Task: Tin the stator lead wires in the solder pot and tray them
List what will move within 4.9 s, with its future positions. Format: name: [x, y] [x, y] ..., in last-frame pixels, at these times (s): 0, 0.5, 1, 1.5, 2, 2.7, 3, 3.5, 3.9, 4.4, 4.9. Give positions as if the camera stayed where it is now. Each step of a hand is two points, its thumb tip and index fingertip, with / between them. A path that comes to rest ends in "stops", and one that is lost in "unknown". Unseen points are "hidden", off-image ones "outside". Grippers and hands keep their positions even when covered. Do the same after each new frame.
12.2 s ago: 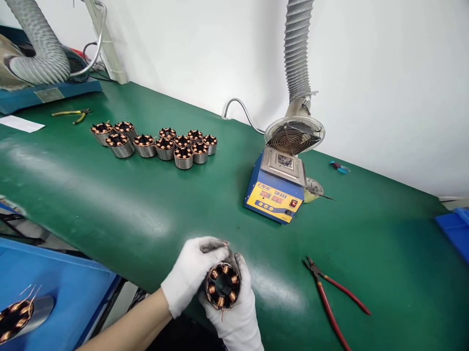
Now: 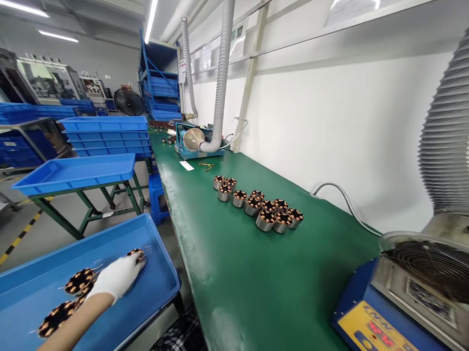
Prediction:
copper-wound steel stator: [224, 192] [228, 193] [254, 332] outside outside outside outside outside outside outside outside

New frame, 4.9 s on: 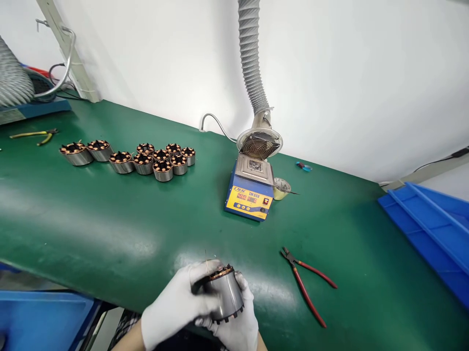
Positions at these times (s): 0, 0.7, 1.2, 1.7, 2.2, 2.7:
copper-wound steel stator: [223, 294] [214, 282] [206, 292] stops
left hand: [223, 294]/[223, 271] [198, 248]/[196, 249] [192, 235]/[194, 237] [196, 236]/[196, 234] [201, 265]/[201, 264] [204, 230]/[203, 232]
right hand: [235, 274]/[208, 280] [199, 299]/[217, 260] [186, 307]/[218, 265] [187, 303]/[220, 259] [187, 306]/[222, 257] [186, 309]/[223, 260]

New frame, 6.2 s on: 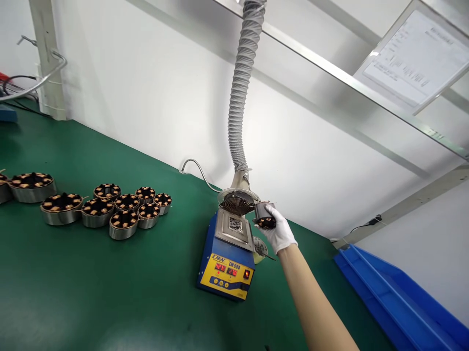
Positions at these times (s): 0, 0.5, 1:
copper-wound steel stator: [265, 215] [248, 312] outside
right hand: [264, 206]/[266, 206] [249, 307]/[258, 289] outside/[272, 324]

